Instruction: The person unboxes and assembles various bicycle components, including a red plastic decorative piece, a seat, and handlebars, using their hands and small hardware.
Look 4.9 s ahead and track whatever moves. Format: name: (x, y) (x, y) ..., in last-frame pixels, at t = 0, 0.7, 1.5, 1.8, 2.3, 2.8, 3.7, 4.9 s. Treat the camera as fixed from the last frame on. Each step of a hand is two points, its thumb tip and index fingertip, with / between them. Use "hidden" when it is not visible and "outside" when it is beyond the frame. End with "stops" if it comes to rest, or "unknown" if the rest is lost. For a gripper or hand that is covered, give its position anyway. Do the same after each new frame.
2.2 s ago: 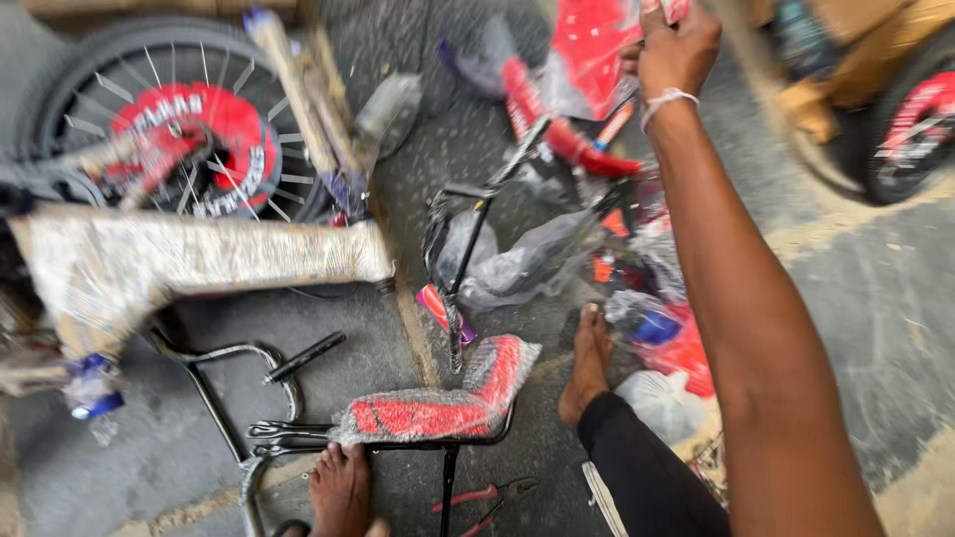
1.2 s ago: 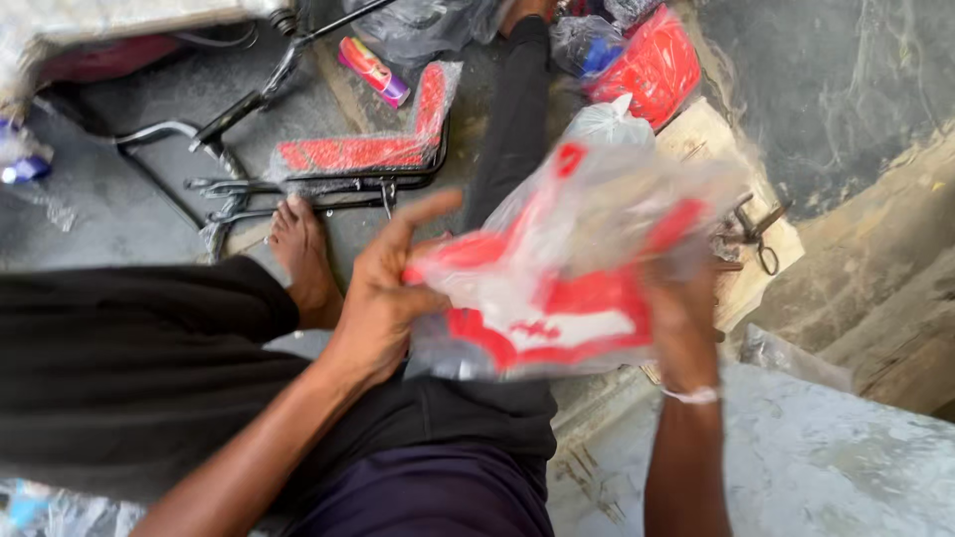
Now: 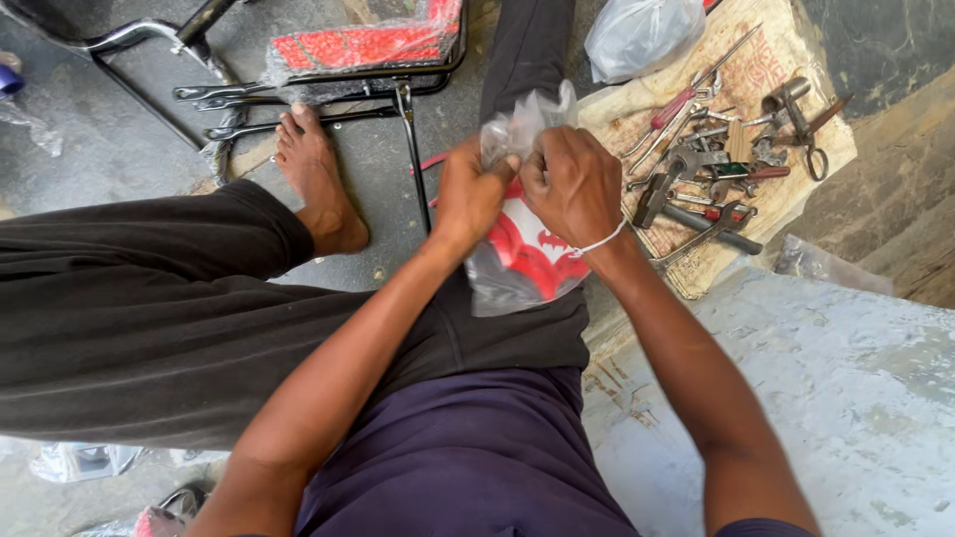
red and white bat-shaped plastic guard: (537, 248) (518, 192) (527, 229) (540, 239) (504, 270) (500, 277) (607, 88) hidden
large clear plastic bag: (525, 216) (514, 165) (518, 205) (533, 209) (503, 259) (500, 277) (468, 121) (290, 70)
left hand: (519, 152)/(524, 142) (473, 158)/(485, 145) (472, 164)/(435, 150) (503, 130)/(486, 112) (490, 177)/(504, 198) (523, 204)/(534, 208) (388, 65)/(392, 79) (162, 47)/(188, 17)
right hand: (534, 157)/(543, 154) (526, 151)/(536, 106) (560, 131)/(565, 121) (589, 127)/(592, 104) (586, 192)/(576, 186) (550, 253)/(538, 191) (761, 112)/(752, 119) unknown

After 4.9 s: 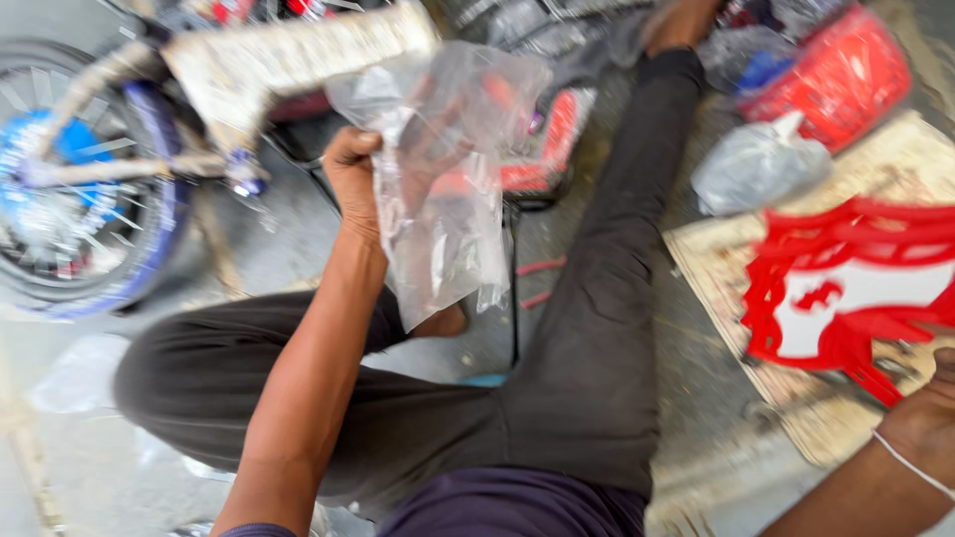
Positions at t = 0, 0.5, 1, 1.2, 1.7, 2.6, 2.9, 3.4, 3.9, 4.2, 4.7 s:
red and white bat-shaped plastic guard: hidden (751, 237) (514, 232) (539, 239) (525, 209) (452, 129) (457, 145) (434, 158) (421, 149) (438, 154) (446, 167)
red and white bat-shaped plastic guard: hidden (717, 177) (447, 200) (475, 200) (504, 232) (453, 216) stops
large clear plastic bag: (445, 164) (213, 173) hidden hidden hidden hidden hidden hidden hidden hidden hidden
left hand: (367, 144)/(389, 126) (72, 96)/(126, 73) (156, 229)/(132, 209) (402, 216)/(371, 163) (512, 188)/(504, 180) (417, 179)/(393, 157) (410, 170)/(398, 157) (406, 168)/(397, 159) (403, 172)/(394, 160) (411, 203)/(406, 181) (418, 194)/(413, 190)

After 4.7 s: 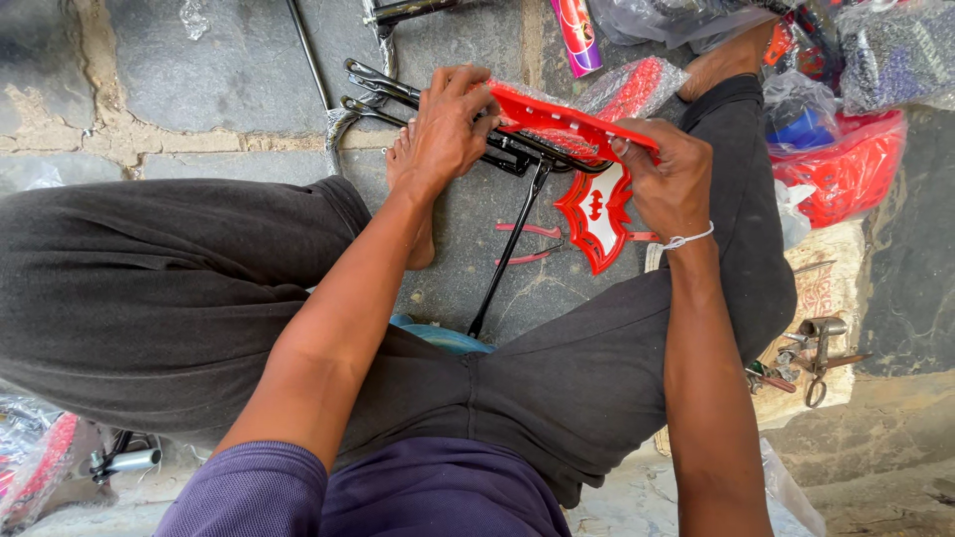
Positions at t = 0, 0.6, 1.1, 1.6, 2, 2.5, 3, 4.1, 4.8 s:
red and white bat-shaped plastic guard: (564, 122) (556, 111) (541, 126) (551, 118) (542, 118) (533, 97) (535, 98) (524, 117) (520, 96)
black carrier rack with bubble-wrapped red seat: (537, 137) (537, 137) (537, 137) (537, 137) (525, 127) (517, 115) (519, 116) (526, 106) (529, 107)
left hand: (491, 121)/(489, 113) (495, 132)/(501, 122) (488, 128)/(512, 111) (482, 125)/(491, 93) (467, 111)/(432, 74) (469, 110)/(436, 67) (456, 100)/(432, 52) (463, 90)/(446, 42) (470, 86)/(455, 47)
right hand: (614, 139)/(616, 124) (610, 142)/(602, 118) (620, 168)/(596, 131) (608, 153)/(596, 125) (602, 144)/(592, 122) (604, 122)/(584, 103) (587, 121)/(585, 105) (591, 152)/(570, 112) (591, 125)/(573, 96)

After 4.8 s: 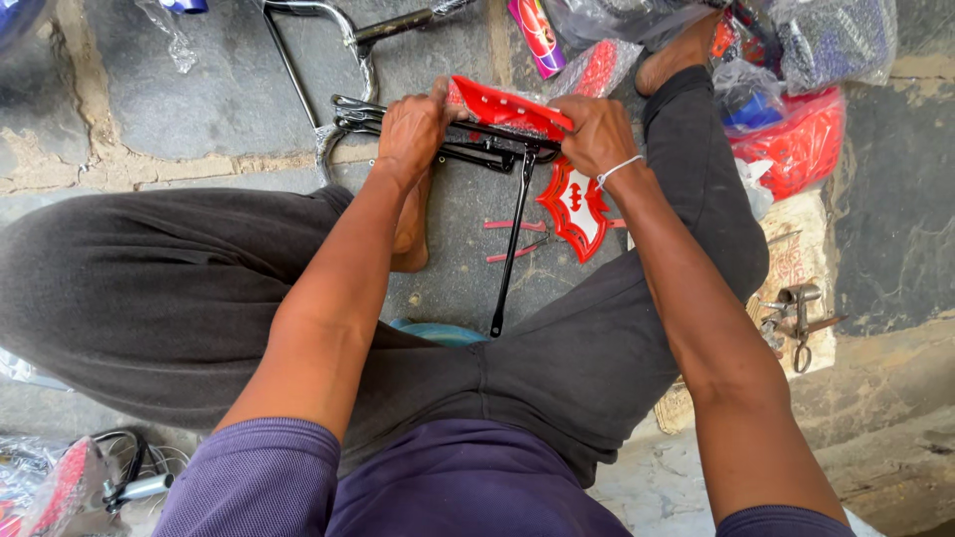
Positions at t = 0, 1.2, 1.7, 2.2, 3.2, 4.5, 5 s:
red and white bat-shaped plastic guard: (507, 109) (495, 168) stops
black carrier rack with bubble-wrapped red seat: (515, 119) (486, 136) stops
small clear screw packet: hidden hidden hidden hidden (813, 146) (642, 232) (647, 255)
bunch of small silver screws: hidden hidden hidden hidden (796, 149) (626, 233) hidden
left hand: (460, 111)/(442, 81) outside (664, 98)/(664, 82) (645, 89)/(638, 46) (784, 126)/(773, 155) (642, 237)/(649, 232) (634, 257)/(634, 248)
right hand: (571, 126)/(551, 104) (851, 304)/(869, 279) (788, 32)/(801, 28) unknown

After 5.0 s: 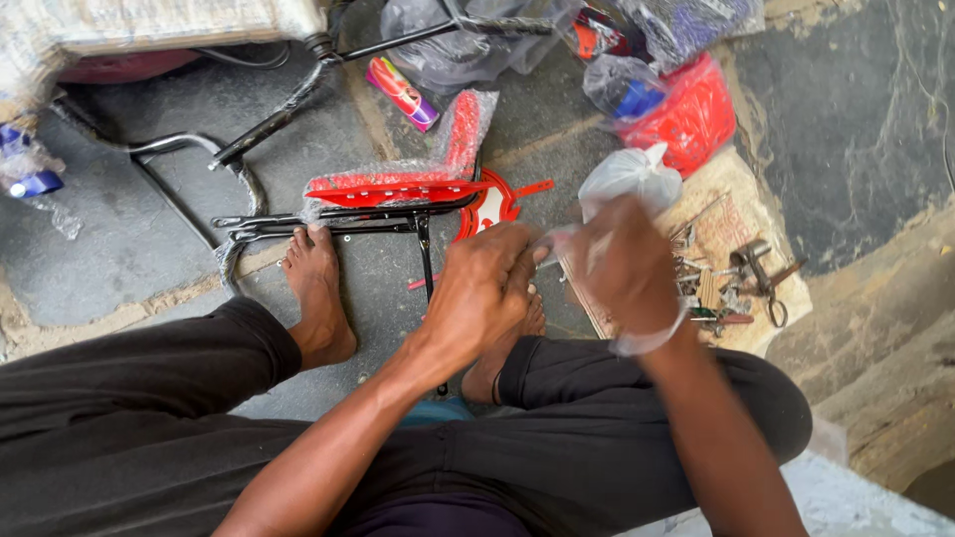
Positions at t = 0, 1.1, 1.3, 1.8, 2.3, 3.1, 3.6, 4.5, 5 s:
black carrier rack with bubble-wrapped red seat: (400, 180) (400, 180) (400, 180) (400, 180) (400, 180) (400, 180) (400, 180) (400, 180) (378, 205)
small clear screw packet: (549, 243) (537, 237) (543, 224) (530, 245) (665, 228) hidden hidden hidden hidden
bunch of small silver screws: hidden (534, 245) (543, 226) (525, 249) (501, 243) (562, 218) (584, 210) stops
left hand: (537, 250)/(535, 240) (535, 207)/(525, 224) (524, 209)/(527, 209) (503, 210)/(528, 216) (480, 202)/(528, 213) (567, 230)/(571, 224) (591, 245)/(603, 218) (167, 313)/(171, 304) (345, 247)/(349, 242)
right hand: (585, 217)/(601, 198) (552, 236)/(550, 220) (556, 229)/(557, 202) (546, 227)/(553, 236) (673, 237)/(667, 229) (629, 238)/(635, 232) (603, 260)/(615, 252) (588, 212)/(596, 219) (421, 163)/(442, 158)

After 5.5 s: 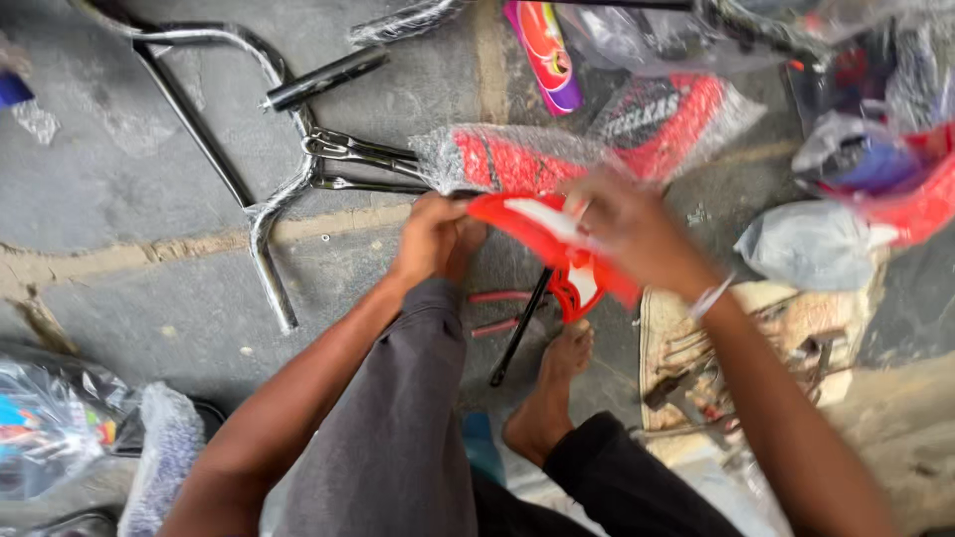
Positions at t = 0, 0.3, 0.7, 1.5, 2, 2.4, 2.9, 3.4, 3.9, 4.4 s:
red and white bat-shaped plastic guard: (545, 231) (532, 268) (549, 268) (560, 264) (554, 260) (551, 263) (554, 267) (548, 266) (534, 285) (522, 280)
left hand: (465, 201)/(475, 205) (493, 203)/(504, 194) (517, 217)/(517, 204) (500, 188)/(499, 207) (499, 187)/(498, 201) (498, 185)/(496, 199) (504, 181)/(496, 198) (504, 196)/(497, 184) (502, 218)/(496, 214) (498, 219)/(495, 212)
right hand: (576, 212)/(574, 203) (542, 259)/(543, 252) (604, 222)/(607, 215) (710, 212)/(699, 210) (578, 281)/(563, 287) (570, 286)/(562, 284) (570, 291)/(560, 289) (642, 298)/(622, 295) (546, 218)/(545, 203) (515, 208)/(513, 199)

